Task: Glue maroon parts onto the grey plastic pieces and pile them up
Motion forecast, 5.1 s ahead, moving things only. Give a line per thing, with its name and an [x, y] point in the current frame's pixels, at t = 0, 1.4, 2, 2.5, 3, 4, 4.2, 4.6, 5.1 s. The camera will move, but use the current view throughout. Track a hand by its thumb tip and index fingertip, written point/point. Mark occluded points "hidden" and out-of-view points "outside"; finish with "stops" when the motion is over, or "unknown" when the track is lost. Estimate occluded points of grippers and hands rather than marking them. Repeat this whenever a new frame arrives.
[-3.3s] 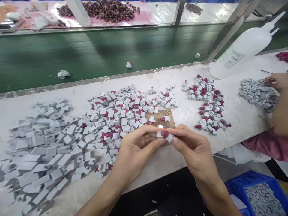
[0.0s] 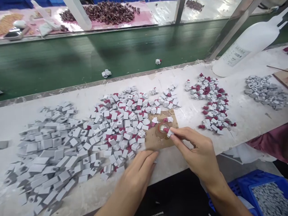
grey and maroon piece: [168, 131] [167, 141] [114, 75] [135, 66] [40, 80] stops
grey plastic block: hidden [160, 139] [110, 75] [76, 79] [35, 82] stops
grey and maroon piece: [158, 62] [158, 62] [156, 81] [154, 98] [158, 107] [169, 132] [175, 132] [178, 135] [134, 112]
grey plastic block: hidden hidden hidden hidden hidden [152, 147] [157, 140] [173, 134] hidden
left hand: [152, 164]/[162, 157] [165, 140]/[166, 135] [124, 82]/[126, 79] [144, 70]/[140, 66] [74, 97]/[63, 105] [158, 147]/[155, 143] [161, 138]/[161, 135] [173, 135]/[173, 131] [140, 120]/[139, 113]
right hand: [173, 135]/[167, 131] [169, 144]/[165, 139] [132, 67]/[125, 65] [159, 100]/[161, 97] unknown

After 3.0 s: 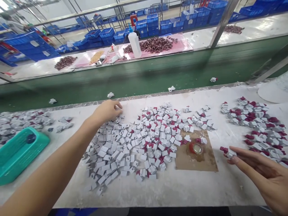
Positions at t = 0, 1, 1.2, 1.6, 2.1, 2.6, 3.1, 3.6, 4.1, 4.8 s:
grey and maroon piece: [202, 127] [217, 154] [226, 156] [234, 160] [211, 137] [182, 83] [187, 82] [182, 88] stops
grey plastic block: hidden [213, 164] [222, 159] [239, 159] [214, 136] [180, 83] [180, 86] [180, 90] stops
grey and maroon piece: [214, 79] [214, 79] [214, 79] [214, 79] [214, 79] [197, 81] [224, 156] [221, 157] [219, 154] [212, 151]
grey plastic block: hidden hidden hidden hidden hidden hidden hidden hidden [160, 133] [185, 145]
left hand: [129, 106]/[122, 110] [197, 164]/[193, 159] [201, 156]/[201, 153] [215, 157]/[215, 153] [185, 135]/[182, 129] [181, 85]/[180, 84] [190, 91]/[186, 86] [126, 118]/[125, 116] [161, 134]/[160, 131] [187, 186]/[193, 184]

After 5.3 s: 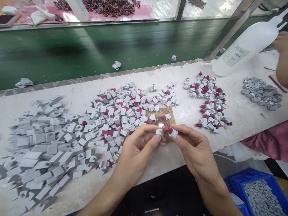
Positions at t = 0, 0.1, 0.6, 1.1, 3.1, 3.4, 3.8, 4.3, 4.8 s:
grey and maroon piece: [171, 132] [172, 132] [170, 136] [137, 97] [130, 57] stops
grey plastic block: [160, 133] [161, 131] [163, 134] [133, 99] [127, 59] stops
grey and maroon piece: [174, 58] [174, 58] [174, 58] hidden [183, 132] [176, 126] [167, 130] [166, 128] [171, 128]
grey plastic block: hidden hidden hidden hidden hidden [112, 134] [134, 145] [157, 157] [161, 127]
left hand: [163, 133]/[165, 131] [163, 132]/[166, 130] [164, 137]/[168, 134] [138, 98]/[138, 97] [88, 108]/[82, 114] [113, 136]/[117, 133] [158, 171]/[170, 166] [152, 160]/[163, 157] [164, 127]/[166, 124]
right hand: [173, 136]/[172, 126] [173, 136]/[171, 127] [166, 143]/[165, 135] [156, 62]/[150, 55] [186, 136]/[186, 130] [178, 130]/[176, 125] [172, 132]/[170, 127] [171, 131]/[165, 126] [173, 130]/[171, 122]

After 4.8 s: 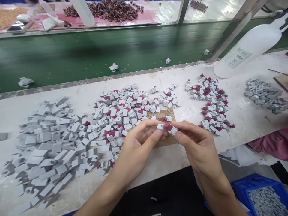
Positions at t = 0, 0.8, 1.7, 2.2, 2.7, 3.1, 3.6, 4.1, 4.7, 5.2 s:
grey and maroon piece: [171, 128] [143, 122] [155, 59] [51, 68] stops
grey plastic block: [161, 127] [135, 120] [86, 92] [48, 70] stops
grey and maroon piece: [168, 61] [168, 61] [196, 92] [163, 162] [186, 140] [178, 136] [165, 131] [175, 133] [169, 138] [119, 113]
grey plastic block: hidden hidden hidden hidden hidden [93, 162] [126, 155] [157, 148] [162, 136] [110, 116]
left hand: [164, 128]/[167, 125] [139, 117]/[140, 112] [163, 60]/[161, 52] [164, 151]/[167, 153] [69, 163]/[65, 154] [99, 164]/[100, 155] [157, 166]/[158, 157] [158, 148]/[160, 145] [166, 139]/[171, 135] [123, 117]/[122, 113]
right hand: [174, 131]/[172, 123] [159, 94]/[153, 87] [199, 88]/[190, 99] [170, 157]/[167, 153] [190, 144]/[190, 136] [184, 138]/[181, 134] [173, 133]/[166, 129] [177, 132]/[175, 127] [171, 138]/[167, 133] [142, 80]/[133, 77]

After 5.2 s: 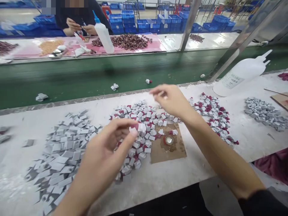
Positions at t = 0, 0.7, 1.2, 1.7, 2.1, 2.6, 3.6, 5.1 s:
grey and maroon piece: [140, 127] [143, 97] [144, 84] stops
grey plastic block: [133, 130] [139, 98] [141, 85] stops
grey and maroon piece: [148, 81] [177, 116] [183, 129] [190, 144] [186, 143] [178, 143] [187, 151] [159, 81]
grey plastic block: hidden hidden hidden [80, 126] [163, 162] [167, 157] [175, 148] hidden
grey and maroon piece: [202, 76] [202, 76] [202, 76] [202, 76] [202, 76] [202, 76] [202, 76] [184, 114]
left hand: [141, 130]/[140, 126] [161, 82]/[158, 80] [79, 115]/[81, 114] [82, 119]/[90, 125] [155, 165]/[162, 160] [158, 174]/[166, 174] [174, 150]/[175, 147] [162, 79]/[158, 79]
right hand: [153, 98]/[146, 96] [174, 118]/[179, 115] unknown

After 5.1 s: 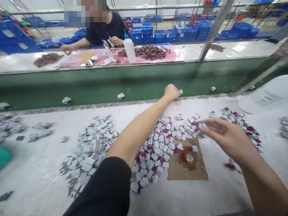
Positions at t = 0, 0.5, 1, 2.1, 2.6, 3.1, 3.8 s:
grey and maroon piece: [181, 92] [175, 96] stops
grey and maroon piece: [202, 126] hidden hidden [200, 160] [204, 161] [211, 170] [167, 127]
grey plastic block: hidden hidden hidden hidden [186, 169] [199, 166] [163, 128]
left hand: [182, 89]/[177, 89] [141, 114]/[141, 111] [108, 127]/[106, 127] [179, 193]/[188, 196] [187, 174]/[189, 168] [203, 168]/[203, 164] [168, 130]/[165, 125]

